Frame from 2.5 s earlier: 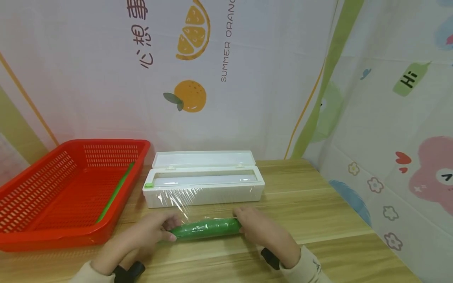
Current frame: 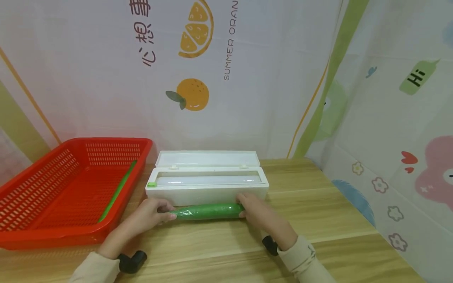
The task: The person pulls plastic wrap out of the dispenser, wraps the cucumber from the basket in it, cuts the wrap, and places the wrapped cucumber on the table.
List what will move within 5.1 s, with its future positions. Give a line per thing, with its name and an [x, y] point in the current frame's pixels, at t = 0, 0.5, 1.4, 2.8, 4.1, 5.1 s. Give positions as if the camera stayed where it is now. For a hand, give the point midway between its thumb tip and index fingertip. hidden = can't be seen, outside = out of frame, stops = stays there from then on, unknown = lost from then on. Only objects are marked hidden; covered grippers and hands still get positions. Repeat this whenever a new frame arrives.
green cucumber: [208, 211] [209, 210] [207, 212] [205, 223] stops
clear plastic wrap sheet: [207, 200] [208, 199] [206, 200] [219, 203] stops
left hand: [172, 217] [172, 215] [169, 215] [156, 205] [153, 205] [151, 205]
right hand: [235, 211] [234, 208] [235, 205] [147, 198] [153, 192] [156, 193]

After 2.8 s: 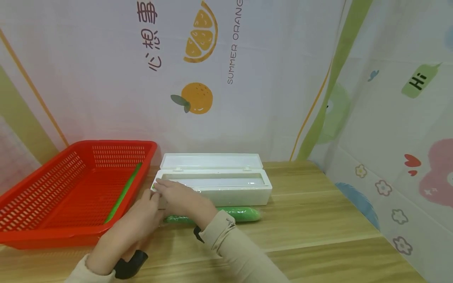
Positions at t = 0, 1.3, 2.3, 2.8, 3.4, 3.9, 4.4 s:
right hand: [152, 199] [157, 193] [161, 195] [162, 198] [168, 195] [178, 196] [192, 197]

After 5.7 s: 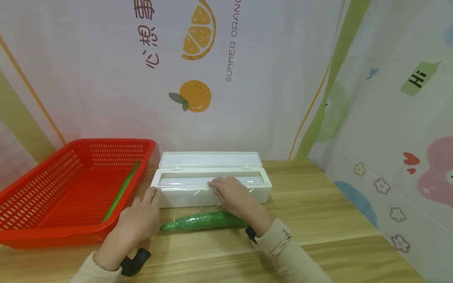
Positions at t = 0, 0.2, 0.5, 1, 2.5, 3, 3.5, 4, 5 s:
green cucumber: [210, 220] [210, 220] [210, 220] [210, 220] [210, 220] [210, 220] [210, 220] [211, 218] [212, 233]
clear plastic wrap sheet: [205, 204] [205, 204] [205, 204] [205, 204] [205, 204] [205, 204] [205, 204] [211, 205] [214, 216]
left hand: [156, 206] [156, 207] [155, 207] [156, 206] [155, 207] [156, 207] [154, 205] [182, 219] [184, 239]
right hand: [207, 187] [207, 187] [209, 186] [225, 186] [260, 184] [267, 184] [261, 188] [235, 220] [242, 232]

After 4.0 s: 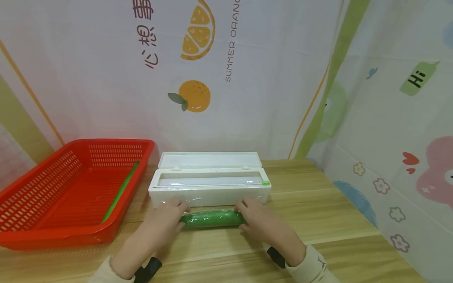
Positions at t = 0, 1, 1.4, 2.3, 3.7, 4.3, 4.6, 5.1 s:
green cucumber: [211, 219] [212, 234] [211, 238] [210, 234] [211, 231] [211, 229] stops
clear plastic wrap sheet: [210, 206] [213, 217] [212, 221] [210, 223] stops
left hand: [182, 220] [184, 239] [182, 242] [180, 231] [177, 234] stops
right hand: [234, 220] [242, 232] [242, 237] [237, 235] [238, 223] [241, 225] stops

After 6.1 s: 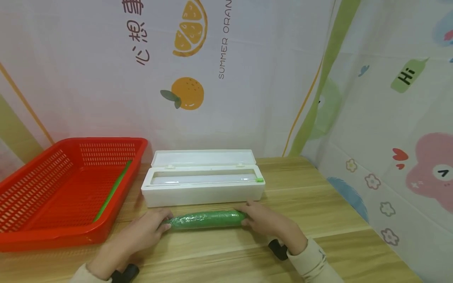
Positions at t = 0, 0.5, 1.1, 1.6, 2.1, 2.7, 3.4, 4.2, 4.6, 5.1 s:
green cucumber: [205, 219] [206, 220] [205, 218] [204, 217] [204, 210] [208, 196] [207, 191] [208, 188] [214, 211] [215, 221]
clear plastic wrap sheet: [205, 219] [206, 219] [205, 218] [204, 216] [204, 209] [208, 195] [207, 191] [208, 187] [214, 210] [215, 221]
left hand: [169, 225] [164, 227] [163, 228] [164, 224] [165, 216] [163, 196] [160, 190] [153, 192] [168, 218] [172, 227]
right hand: [234, 216] [236, 217] [236, 216] [236, 214] [240, 202] [247, 188] [250, 185] [250, 190] [254, 215] [255, 225]

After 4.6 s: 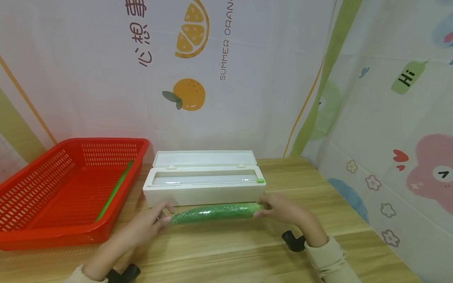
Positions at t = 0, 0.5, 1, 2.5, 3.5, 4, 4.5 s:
green cucumber: [214, 211] [216, 222] [217, 221] [236, 196] [296, 178] [304, 186] [305, 188]
clear plastic wrap sheet: [214, 211] [216, 221] [217, 220] [236, 195] [296, 178] [304, 186] [305, 188]
left hand: [169, 218] [173, 227] [175, 225] [161, 199] [164, 200] [168, 198] [168, 198]
right hand: [254, 215] [256, 225] [240, 222] [265, 204] [305, 194] [310, 203] [313, 205]

